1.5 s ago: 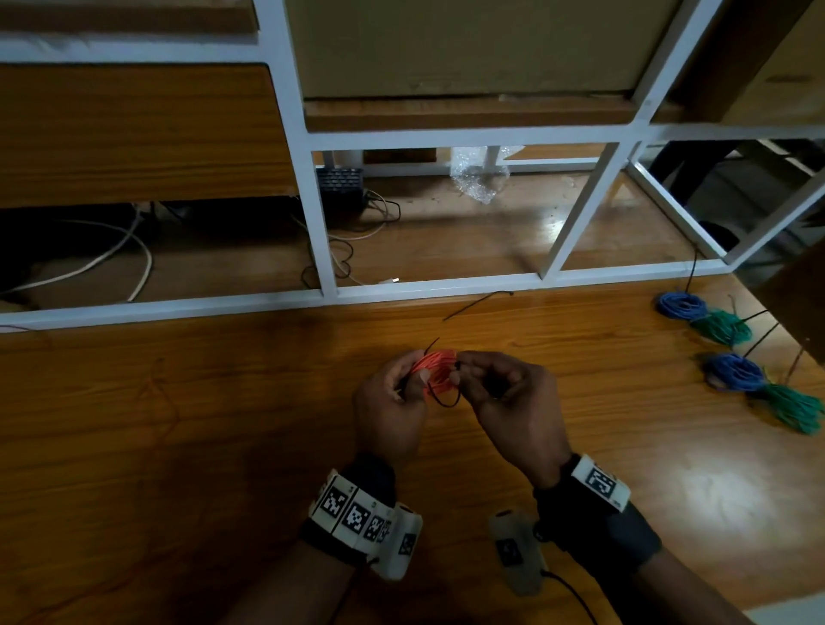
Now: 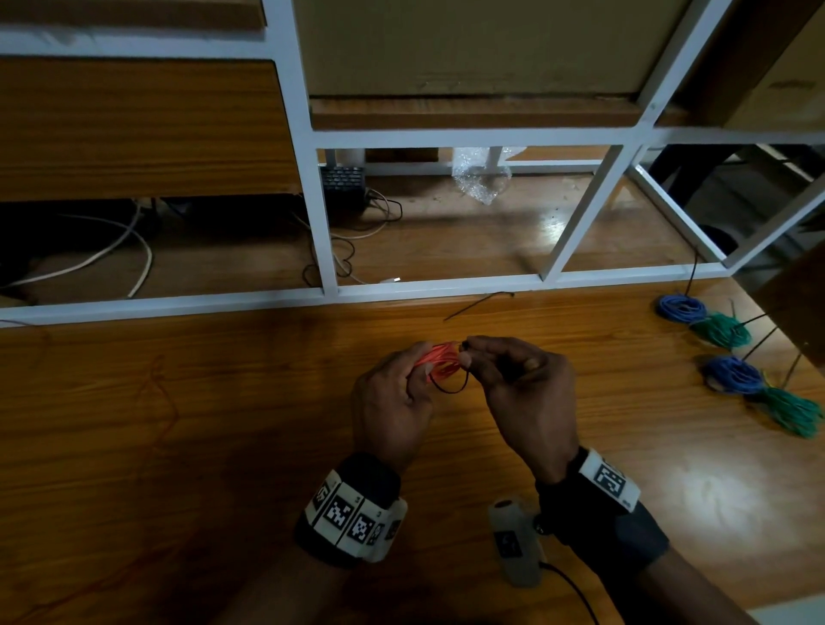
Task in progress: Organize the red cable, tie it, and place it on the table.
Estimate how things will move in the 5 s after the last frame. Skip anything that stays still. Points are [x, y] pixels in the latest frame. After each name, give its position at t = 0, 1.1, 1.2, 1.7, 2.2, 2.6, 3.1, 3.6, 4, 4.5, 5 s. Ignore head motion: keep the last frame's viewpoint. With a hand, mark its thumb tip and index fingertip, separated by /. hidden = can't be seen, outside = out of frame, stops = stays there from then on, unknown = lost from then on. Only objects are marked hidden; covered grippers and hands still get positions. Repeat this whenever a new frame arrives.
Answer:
red cable: [440, 361] [440, 364] [440, 364] [441, 364] [447, 367] [461, 390] [482, 402] [482, 469] [478, 445] [509, 450] [546, 464]
black zip tie: [458, 389] [457, 394] [456, 394] [456, 395] [460, 396] [479, 404] [487, 376] [501, 408] [500, 378] [536, 387] [572, 381]
left hand: [421, 364]/[427, 341] [422, 367]/[427, 342] [421, 368]/[425, 343] [421, 369]/[424, 345] [425, 381]/[434, 350] [447, 386]/[456, 346] [453, 393]/[480, 367] [473, 442]/[490, 431] [484, 405]/[480, 414] [511, 418]/[509, 439] [551, 426]/[551, 430]
right hand: [468, 356]/[470, 343] [469, 361]/[472, 346] [470, 361]/[473, 346] [468, 362]/[471, 348] [463, 364]/[469, 358] [473, 362]/[472, 363] [507, 333]/[510, 343] [523, 326]/[527, 341] [524, 315]/[527, 324] [569, 309]/[580, 321] [608, 310]/[607, 318]

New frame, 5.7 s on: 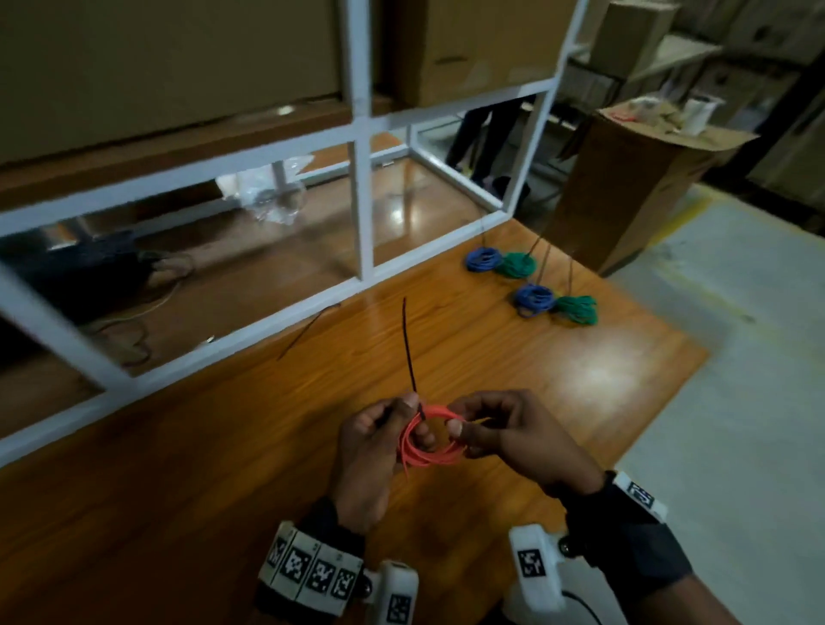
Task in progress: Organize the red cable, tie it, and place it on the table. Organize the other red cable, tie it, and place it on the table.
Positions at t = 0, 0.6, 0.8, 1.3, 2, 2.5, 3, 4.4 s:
red cable: [432, 437] [570, 350] [559, 348] [573, 338] hidden hidden hidden hidden
black zip tie: [409, 358] [606, 287] [595, 292] [624, 283] hidden hidden hidden hidden
left hand: [415, 397]/[426, 411] [525, 370]/[513, 356] [527, 373]/[509, 354] [504, 362]/[486, 370] outside outside outside outside
right hand: [451, 424]/[447, 419] [616, 328]/[621, 337] [608, 324]/[614, 331] [599, 323]/[600, 327] outside outside [200, 552]/[170, 573] outside

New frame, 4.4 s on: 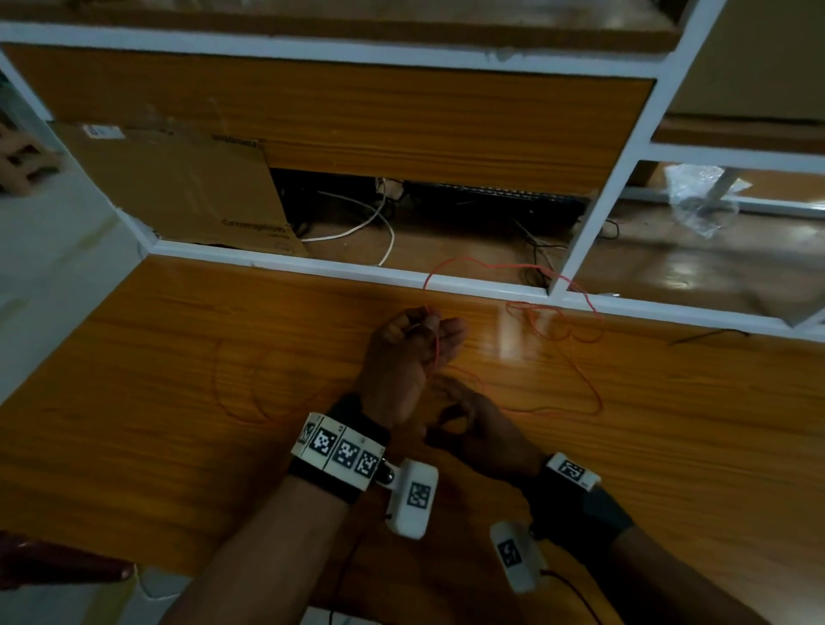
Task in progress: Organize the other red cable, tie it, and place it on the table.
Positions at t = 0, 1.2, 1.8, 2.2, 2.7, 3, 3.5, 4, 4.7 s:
red cable: [436, 341] [512, 367] [703, 428] outside outside outside outside outside outside
left hand: [435, 321]/[444, 317] [494, 366]/[494, 370] [607, 405]/[591, 410] outside outside outside [808, 480]/outside outside/[823, 540] outside
right hand: [417, 426]/[416, 391] [553, 351]/[531, 359] [728, 483]/[675, 490] outside outside outside outside outside outside

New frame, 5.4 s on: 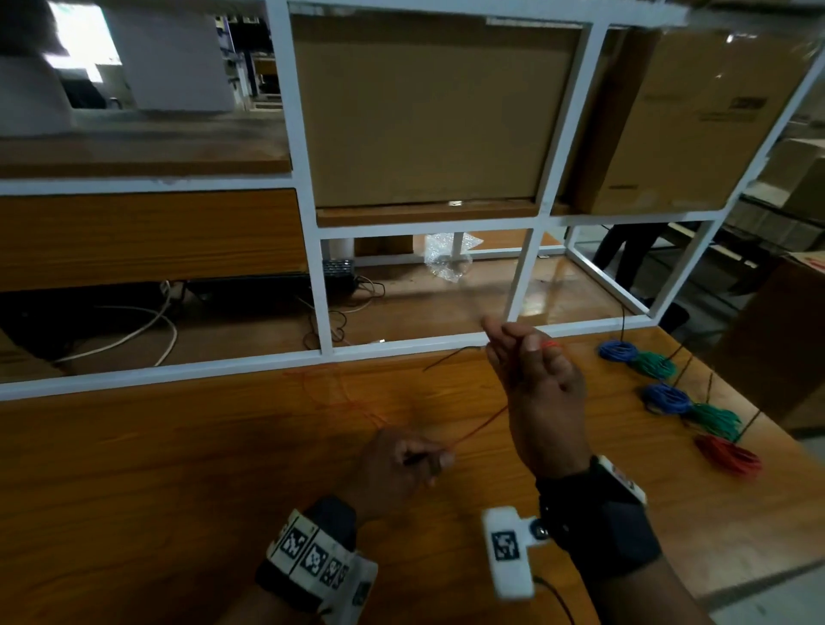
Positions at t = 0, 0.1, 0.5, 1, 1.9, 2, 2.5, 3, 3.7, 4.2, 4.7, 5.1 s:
red cable: [487, 421] [483, 429] [424, 467] [441, 488] [419, 484] [415, 492] [479, 378] [420, 483] [483, 340] [429, 458] [486, 355] [447, 456]
left hand: [450, 457]/[450, 468] [438, 455]/[439, 460] [399, 429]/[402, 422] [430, 398]/[432, 392] [404, 412]/[406, 416] [416, 413]/[417, 420] [434, 459]/[426, 477] [400, 405]/[398, 405] [421, 421]/[420, 437] [413, 397]/[417, 393] [428, 442]/[429, 452] [405, 434]/[406, 439]
right hand: [530, 339]/[506, 329] [504, 361]/[483, 363] [425, 457]/[412, 487] [433, 472]/[398, 481] [408, 471]/[394, 504] [400, 485]/[382, 517] [474, 358]/[448, 357] [405, 462]/[393, 498] [465, 352]/[453, 361] [419, 436]/[397, 465] [465, 355]/[448, 366] [443, 448]/[448, 480]

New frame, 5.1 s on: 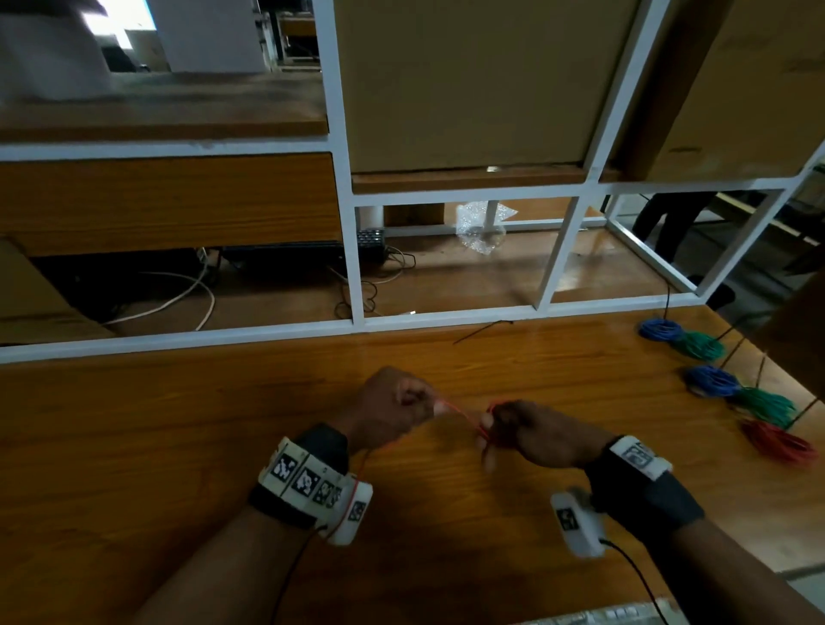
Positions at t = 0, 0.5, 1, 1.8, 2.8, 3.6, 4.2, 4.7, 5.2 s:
red cable: [483, 428] [499, 375] [475, 389] [480, 409] [453, 455] [481, 341] [443, 448] [456, 395] [497, 355]
left hand: [442, 404]/[443, 409] [476, 392]/[481, 401] [451, 416]/[450, 430] [459, 377]/[475, 372] [431, 367]/[426, 375] [438, 407]/[456, 440] [406, 386]/[412, 383] [445, 393]/[450, 390] [417, 433]/[425, 435]
right hand: [479, 421]/[483, 452] [504, 330]/[484, 340] [451, 397]/[465, 426] [479, 393]/[454, 395] [443, 440]/[429, 469] [502, 317]/[480, 300] [432, 441]/[428, 467] [457, 371]/[429, 376] [478, 349]/[466, 365]

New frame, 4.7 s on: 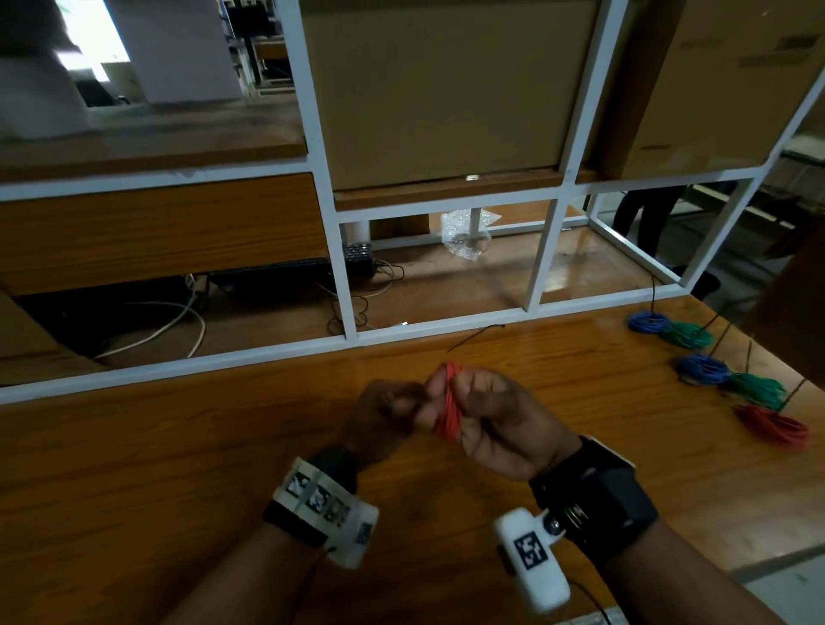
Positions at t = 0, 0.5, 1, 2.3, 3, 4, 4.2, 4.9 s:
red cable: [450, 403] [489, 360] [414, 447] [420, 438] [506, 328] [455, 417] [468, 356] [429, 481]
left hand: [440, 402]/[445, 399] [415, 444]/[424, 445] [381, 381]/[385, 381] [398, 368]/[399, 368] [428, 431]/[435, 431] [432, 412]/[434, 415] [445, 424]/[452, 433] [408, 406]/[409, 404]
right hand: [448, 380]/[421, 387] [470, 355]/[460, 372] [401, 455]/[392, 469] [405, 452]/[399, 468] [506, 312]/[481, 311] [457, 394]/[423, 382] [486, 338]/[458, 321] [410, 485]/[428, 528]

